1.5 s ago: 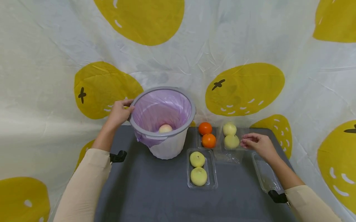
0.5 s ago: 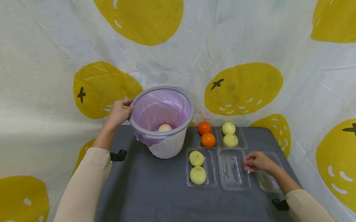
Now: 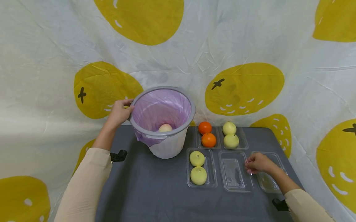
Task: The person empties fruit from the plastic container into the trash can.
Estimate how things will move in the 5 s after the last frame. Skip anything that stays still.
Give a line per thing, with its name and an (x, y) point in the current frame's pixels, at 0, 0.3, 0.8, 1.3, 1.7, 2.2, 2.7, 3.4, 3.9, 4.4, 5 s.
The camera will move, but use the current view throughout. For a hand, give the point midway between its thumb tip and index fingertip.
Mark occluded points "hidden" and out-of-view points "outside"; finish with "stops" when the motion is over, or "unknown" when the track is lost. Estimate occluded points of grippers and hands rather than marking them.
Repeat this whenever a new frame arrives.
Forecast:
clear plastic container: (201, 168) (201, 168) (201, 168) (201, 168) (201, 168) (201, 168) (201, 168) (201, 168) (202, 168) (205, 163) (209, 151)
yellow pear: (197, 158) (197, 158) (197, 158) (197, 158) (197, 158) (197, 158) (197, 158) (196, 159) (197, 159) (200, 153) (205, 142)
yellow pear: (199, 176) (199, 176) (199, 176) (199, 176) (199, 176) (199, 176) (199, 176) (198, 176) (200, 176) (202, 171) (206, 159)
right hand: (251, 167) (251, 164) (252, 155) (237, 150) (225, 155) (218, 163) (215, 167) (215, 166) (215, 165) (219, 159) (224, 150)

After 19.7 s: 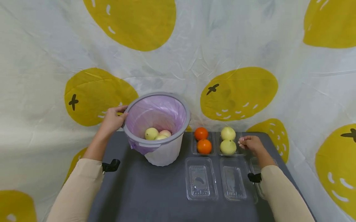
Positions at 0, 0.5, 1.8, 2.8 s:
clear plastic container: (231, 143) (234, 142) (227, 120) hidden
yellow pear: (228, 134) (231, 132) (223, 109) hidden
yellow pear: (228, 147) (231, 146) (223, 126) hidden
right hand: (244, 142) (248, 141) (244, 119) unknown

